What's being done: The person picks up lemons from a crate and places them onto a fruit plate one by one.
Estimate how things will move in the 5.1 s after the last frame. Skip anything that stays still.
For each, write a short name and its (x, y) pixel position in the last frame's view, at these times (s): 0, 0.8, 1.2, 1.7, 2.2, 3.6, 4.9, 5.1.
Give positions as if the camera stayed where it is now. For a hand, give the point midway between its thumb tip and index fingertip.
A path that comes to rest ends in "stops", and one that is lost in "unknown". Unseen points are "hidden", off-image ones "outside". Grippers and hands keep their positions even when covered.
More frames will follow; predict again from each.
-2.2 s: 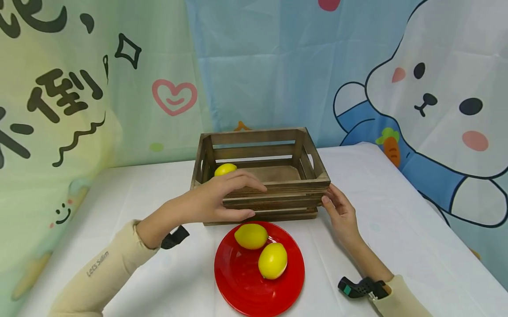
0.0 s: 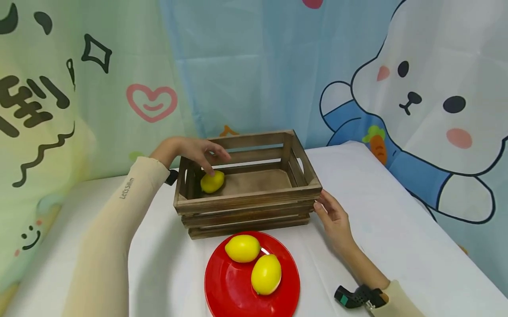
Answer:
yellow lemon: (212, 181) (212, 181) (208, 182) (204, 182) (210, 182) (227, 167) (218, 171) (215, 171)
left hand: (234, 167) (230, 179) (227, 184) (224, 184) (227, 184) (246, 171) (240, 165) (235, 165)

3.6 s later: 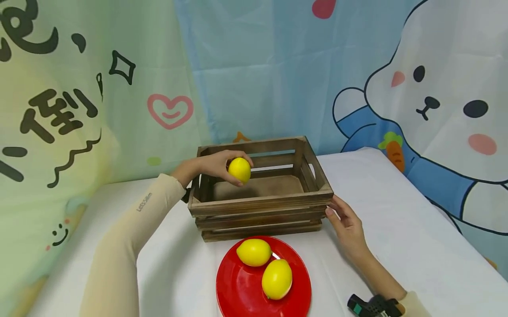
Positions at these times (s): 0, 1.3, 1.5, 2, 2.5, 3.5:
yellow lemon: (239, 171) (232, 173) (229, 173) (224, 179) (223, 197) (239, 282)
left hand: (257, 175) (252, 169) (247, 169) (246, 176) (243, 193) (260, 278)

